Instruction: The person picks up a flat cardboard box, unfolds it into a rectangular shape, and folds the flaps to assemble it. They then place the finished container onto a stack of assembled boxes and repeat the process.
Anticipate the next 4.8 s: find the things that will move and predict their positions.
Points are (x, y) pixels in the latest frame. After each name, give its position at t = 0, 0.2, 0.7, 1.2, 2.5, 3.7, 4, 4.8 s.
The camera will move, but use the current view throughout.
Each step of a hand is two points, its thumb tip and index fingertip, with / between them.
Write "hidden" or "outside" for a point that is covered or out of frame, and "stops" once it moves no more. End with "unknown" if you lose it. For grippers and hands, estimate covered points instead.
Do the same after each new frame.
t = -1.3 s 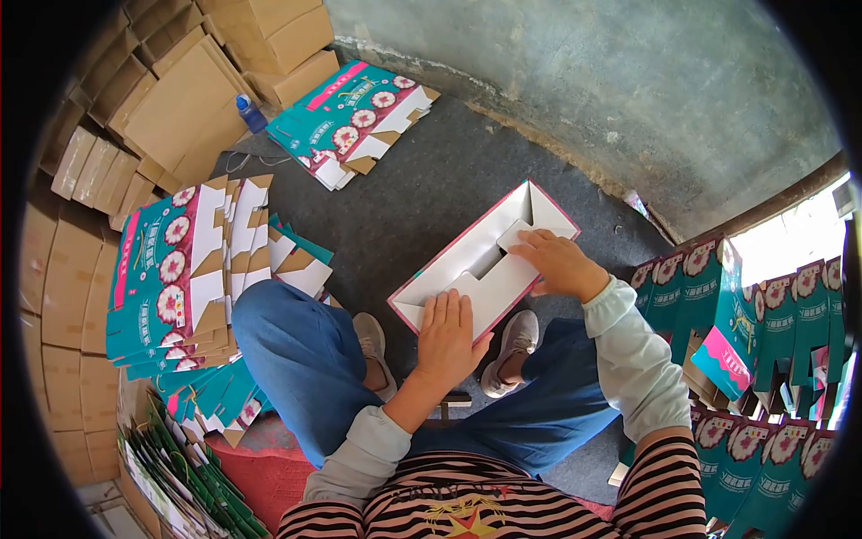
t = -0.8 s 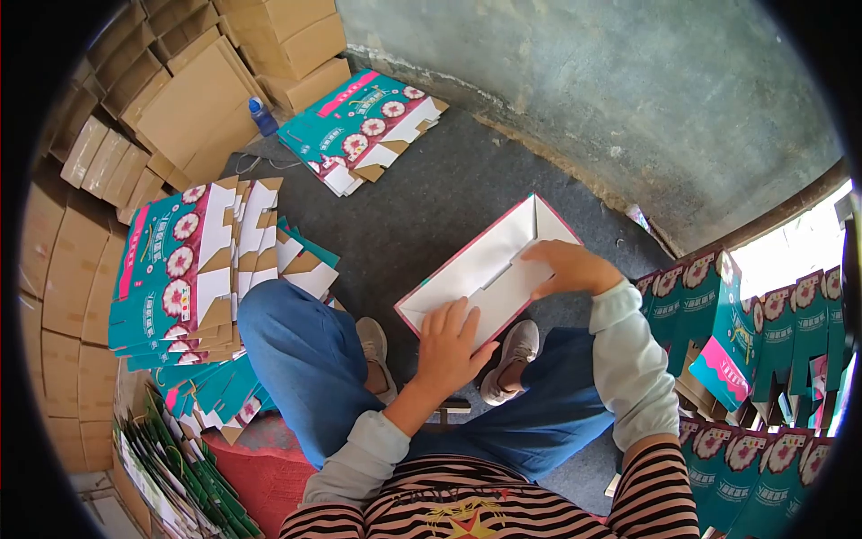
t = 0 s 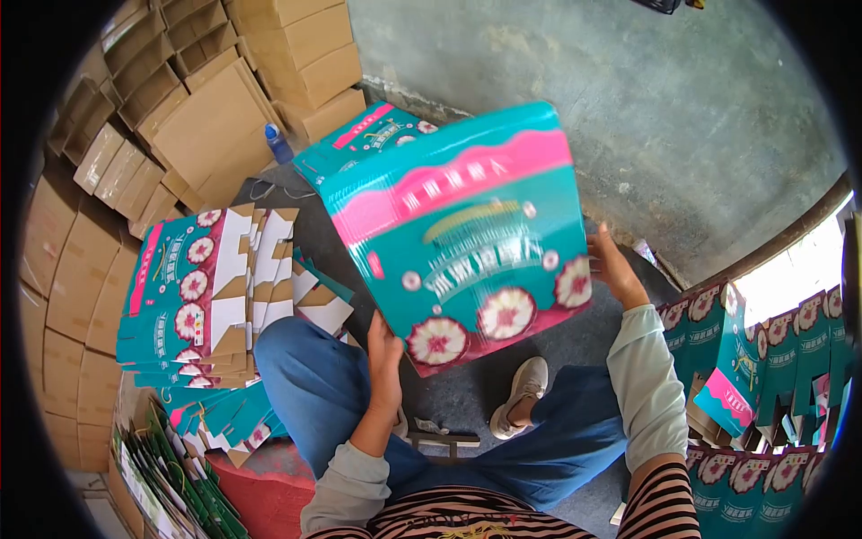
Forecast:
teal and pink cardboard box: (465, 243) (482, 260) (479, 294) (491, 308) (475, 310) (484, 312) (491, 311) (494, 314)
left hand: (395, 334)/(384, 302) (368, 331)/(379, 317) (409, 329)/(384, 313) (416, 329)/(404, 318) (398, 281)/(401, 277) (436, 323)/(422, 320) (438, 322)/(421, 320) (420, 326)/(420, 317)
right hand: (605, 223)/(575, 242) (588, 237)/(568, 242) (570, 254)/(547, 271) (561, 280)/(562, 289) (513, 262)/(519, 258) (541, 302)/(540, 299) (553, 257)/(556, 256) (551, 255)/(555, 257)

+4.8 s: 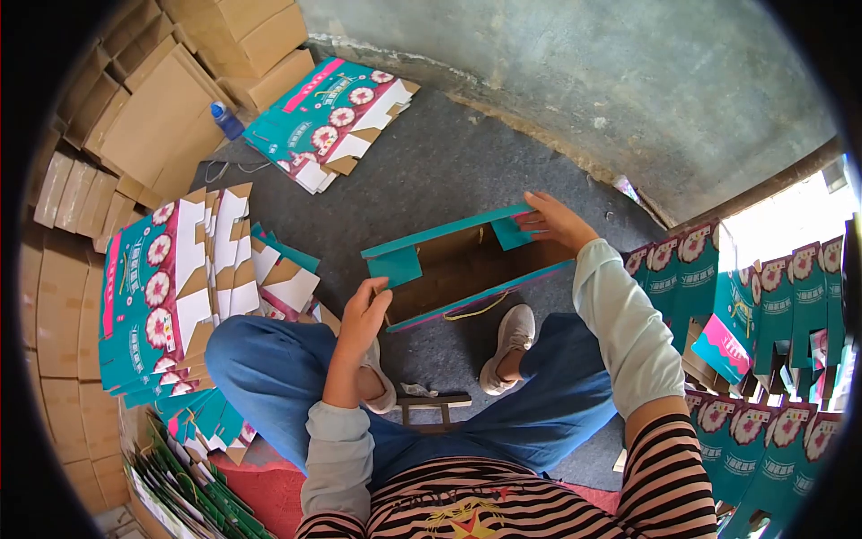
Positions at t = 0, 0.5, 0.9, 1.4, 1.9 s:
left hand: (386, 291)/(386, 280) (363, 294)/(365, 287) (389, 297)/(388, 284) (402, 302)/(385, 265) (404, 301)/(387, 268)
right hand: (526, 196)/(530, 198) (520, 245)/(516, 215) (518, 254)/(513, 214) (532, 229)/(540, 203) (534, 290)/(526, 263)

